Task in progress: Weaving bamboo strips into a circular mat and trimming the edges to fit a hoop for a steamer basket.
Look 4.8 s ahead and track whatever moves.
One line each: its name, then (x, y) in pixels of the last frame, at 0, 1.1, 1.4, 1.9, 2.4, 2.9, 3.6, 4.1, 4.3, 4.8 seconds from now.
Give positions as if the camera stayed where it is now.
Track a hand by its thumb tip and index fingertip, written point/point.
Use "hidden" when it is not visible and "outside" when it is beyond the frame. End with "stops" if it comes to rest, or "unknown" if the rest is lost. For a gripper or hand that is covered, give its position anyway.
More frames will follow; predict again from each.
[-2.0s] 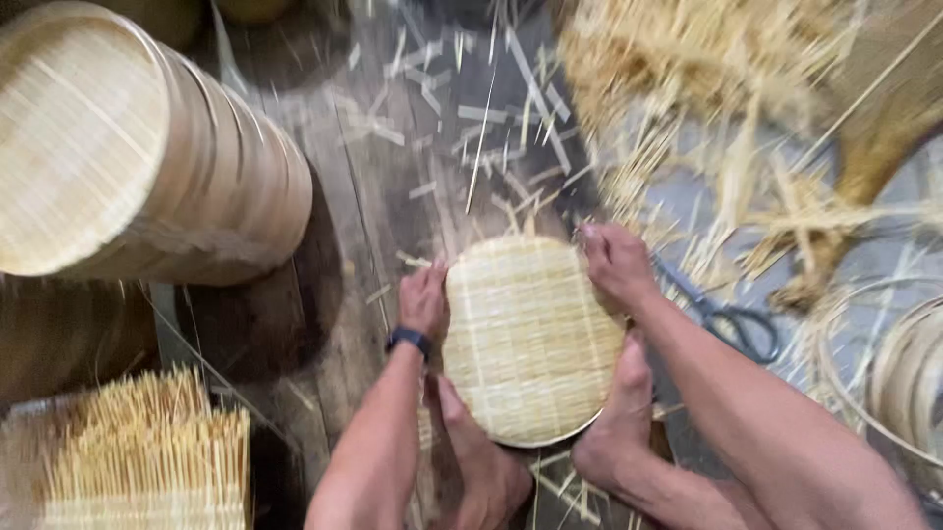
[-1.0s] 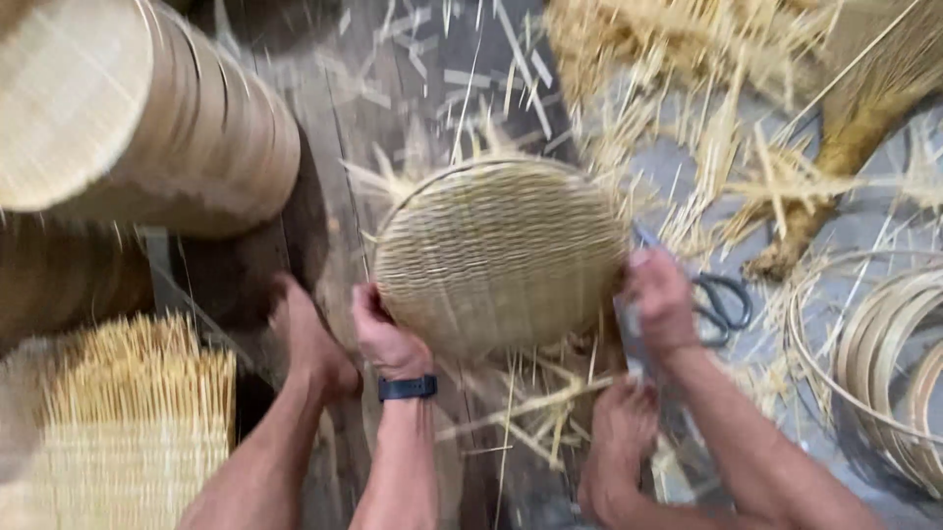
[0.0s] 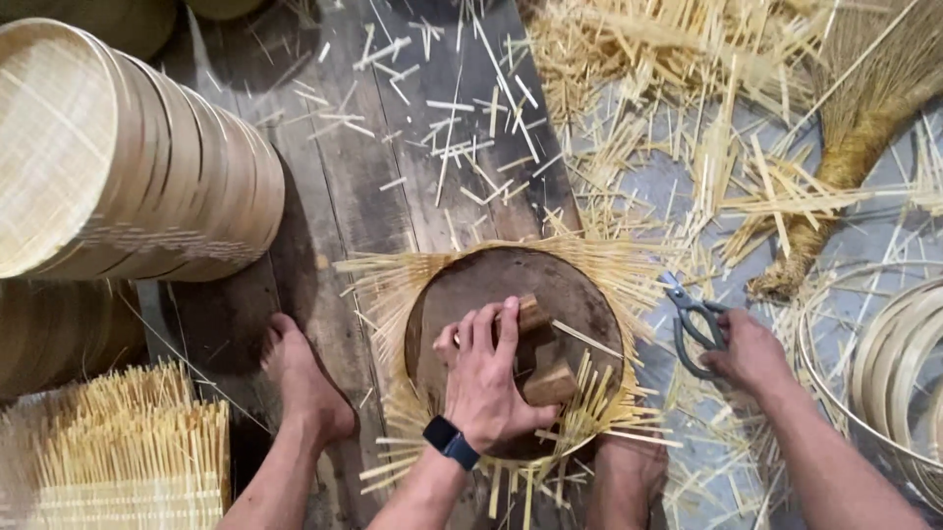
round woven bamboo tray: (516, 353) (511, 337) (513, 329) (520, 344) (520, 352) (506, 345) (500, 352) stops
dark round wooden mold: (514, 350) (510, 334) (512, 328) (520, 344) (520, 352) (506, 345) (502, 352) stops
large metal scissors: (685, 305) (613, 283) (633, 272) (612, 268) (613, 279) (606, 269) (559, 263) (593, 277) (591, 265) (575, 265)
left hand: (549, 409)/(508, 299) (565, 332)/(487, 280) (568, 347)/(495, 282) (561, 389)/(521, 294) (542, 403)/(553, 325) (526, 329)/(504, 297) (537, 304)/(437, 324) (558, 352)/(472, 300) (557, 363)/(486, 296) (552, 391)/(507, 297)
right hand: (703, 360)/(721, 324) (618, 302)/(658, 292) (645, 293)/(663, 280) (630, 279)/(652, 265) (647, 282)/(650, 278) (643, 281)/(656, 282) (596, 288)/(602, 268) (620, 288)/(644, 283) (624, 290)/(626, 269) (605, 280)/(621, 257)

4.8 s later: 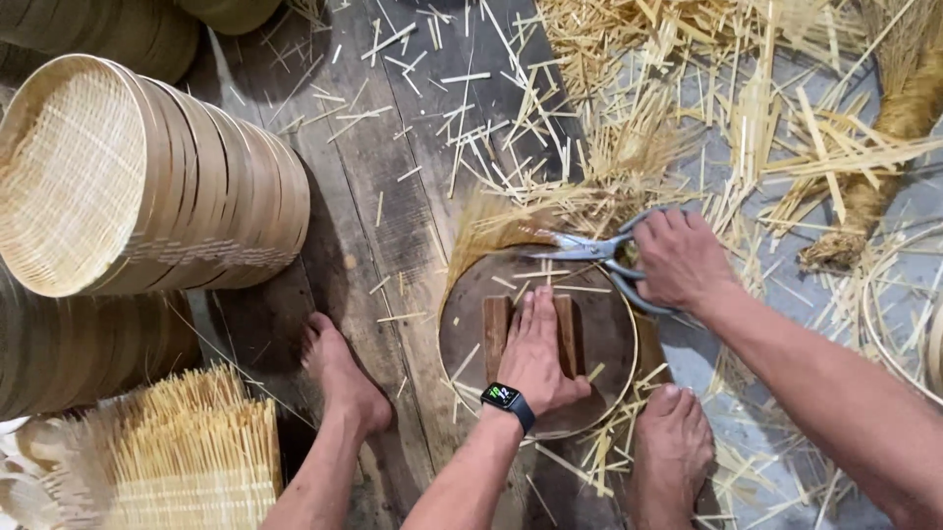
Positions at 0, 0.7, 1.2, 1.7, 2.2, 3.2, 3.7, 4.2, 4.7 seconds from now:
round woven bamboo tray: (538, 340) (538, 332) (537, 334) (540, 334) (541, 342) (544, 351) (543, 359) (538, 366) (547, 369)
dark round wooden mold: (538, 342) (538, 332) (537, 334) (540, 334) (541, 342) (544, 351) (543, 359) (538, 366) (547, 369)
large metal scissors: (604, 250) (644, 262) (648, 259) (680, 217) (684, 300) (637, 274) (616, 270) (632, 277) (749, 300)
left hand: (588, 379)/(537, 283) (550, 378)/(571, 307) (550, 389)/(583, 329) (552, 386)/(586, 344) (574, 346)/(547, 309) (578, 335)/(568, 308) (593, 369)/(576, 330) (600, 394)/(584, 351) (597, 408)/(595, 365)
right hand: (644, 259)/(661, 234) (689, 270)/(698, 253) (696, 286)/(708, 251) (707, 255)/(723, 247) (683, 326)/(718, 294) (653, 297)/(689, 269) (647, 284)/(665, 260) (644, 302)/(675, 269) (740, 321)/(761, 314)

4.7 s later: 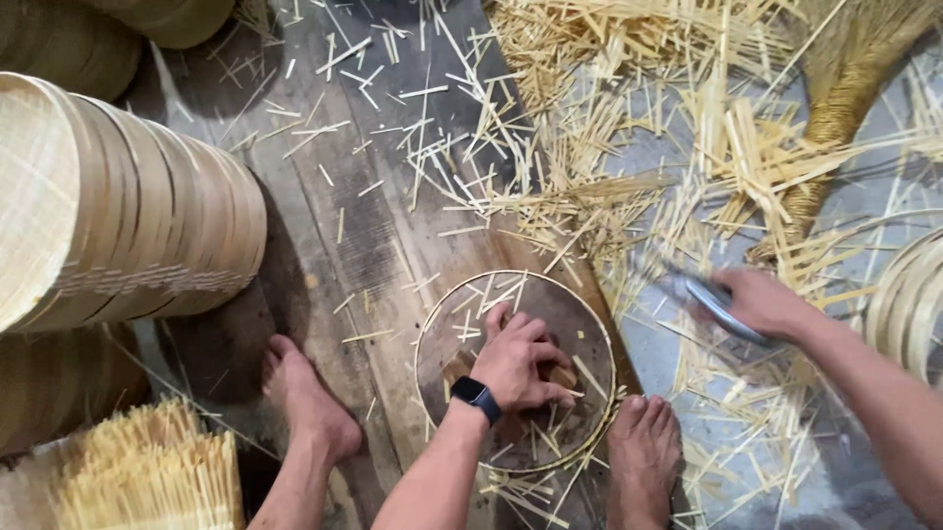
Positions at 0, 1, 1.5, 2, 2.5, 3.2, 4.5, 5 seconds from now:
round woven bamboo tray: (516, 371) (509, 376) (506, 371) (515, 369) (518, 343) (516, 307) (399, 274) (499, 312)
dark round wooden mold: (516, 371) (515, 373) (510, 371) (514, 374) (514, 352) (515, 313) (614, 354) (618, 326)
large metal scissors: (701, 290) (684, 239) stops
left hand: (567, 406)/(562, 363) (568, 297)/(556, 286) (508, 258)/(497, 261) (445, 302)/(437, 294) (432, 373)/(431, 379) (519, 399)/(508, 405) (265, 307)/(297, 324) (380, 286)/(397, 293)
right hand: (695, 311)/(714, 302) (607, 367)/(612, 356) (600, 356)/(610, 358) (599, 366)/(615, 358) (601, 342)/(612, 333) (608, 318)/(618, 318) (630, 354)/(613, 335) (647, 393)/(626, 376)

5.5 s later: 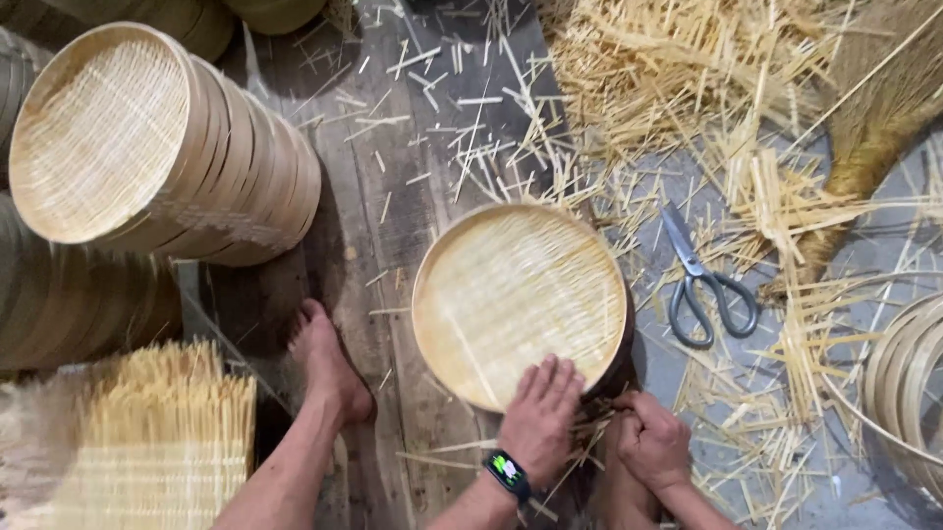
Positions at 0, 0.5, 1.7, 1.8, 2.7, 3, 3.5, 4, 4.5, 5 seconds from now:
round woven bamboo tray: (519, 306) (74, 97) (101, 125) stops
dark round wooden mold: (625, 342) (625, 342) (530, 301) (522, 303) hidden hidden hidden hidden hidden hidden
square woven bamboo mat: (140, 449) (140, 449) (75, 515) (74, 516) (527, 306) (534, 308) (534, 307) (530, 308) (516, 301) (516, 301)
thin bamboo hoop: hidden hidden hidden hidden hidden hidden hidden outside outside (551, 278)
left hand: (559, 407)/(578, 372) (148, 194)/(181, 192) (261, 304)/(268, 312) (258, 301)/(263, 316) (560, 431)/(544, 363) (480, 356)/(439, 324) (517, 390)/(502, 319) (521, 415)/(550, 344) (602, 313)/(574, 240) (380, 275)/(411, 281)
right hand: (633, 410)/(620, 401) (632, 399)/(620, 389) (588, 352)/(600, 366) (578, 376)/(585, 389) (621, 313)/(626, 300) (627, 310)/(627, 296) (627, 311)/(637, 292) (890, 433)/(916, 409) outside (715, 165)/(670, 195)

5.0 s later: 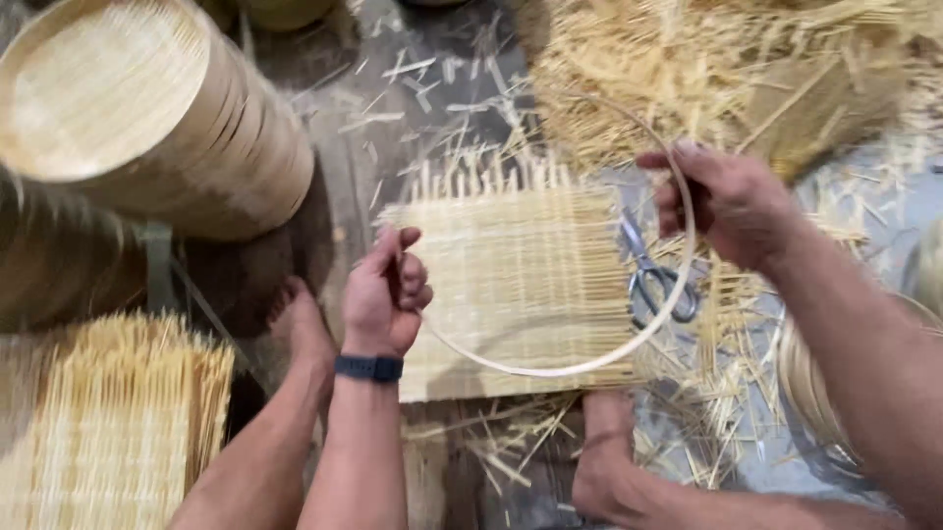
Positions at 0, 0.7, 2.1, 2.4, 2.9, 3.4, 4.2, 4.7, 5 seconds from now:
square woven bamboo mat: (508, 287) (508, 287) (508, 287) (508, 287) (498, 270) (521, 285) (514, 297) (513, 326) (503, 325)
thin bamboo hoop: (548, 233) (499, 265) (498, 287) (493, 289) (501, 292) (516, 307) (512, 302) (513, 329) (503, 326)
left hand: (386, 227)/(416, 234) (391, 261)/(389, 263) (409, 304)/(401, 298) (402, 306)/(398, 302) (435, 237)/(420, 223) (476, 213)/(474, 210) (481, 211)/(471, 233) (467, 233)/(456, 251) (426, 251)/(421, 283)
right hand: (687, 136)/(647, 166) (600, 250)/(601, 238) (583, 255)/(591, 244) (581, 262)/(590, 255) (487, 345)/(485, 293) (474, 379)/(468, 346) (506, 213)/(512, 228) (537, 234)/(536, 257) (541, 230)/(547, 261)

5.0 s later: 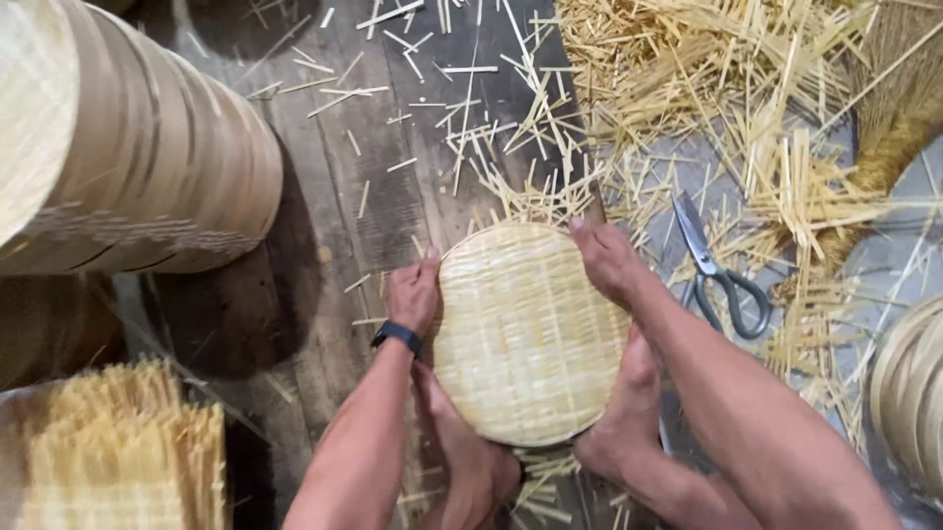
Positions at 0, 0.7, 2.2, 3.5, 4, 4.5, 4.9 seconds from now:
dark round wooden mold: hidden hidden (531, 338) (542, 345) (544, 343) (545, 355) (543, 362)
large metal scissors: (707, 268) (707, 268) (700, 277) (643, 284) (642, 276) (634, 274) (629, 281)
square woven bamboo mat: (528, 334) (528, 314) (529, 341) (540, 347) (542, 348) (542, 357) (537, 365)
left hand: (433, 251)/(431, 285) (406, 315)/(410, 317) (574, 322)/(493, 286) (582, 342)/(476, 305) (579, 379)/(503, 291) (580, 388)/(528, 283) (599, 360)/(545, 294)
right hand: (570, 222)/(577, 254) (654, 312)/(655, 292) (702, 323)/(710, 309) (676, 293)/(688, 297) (676, 293)/(697, 282) (645, 301)/(674, 267) (649, 301)/(678, 280)

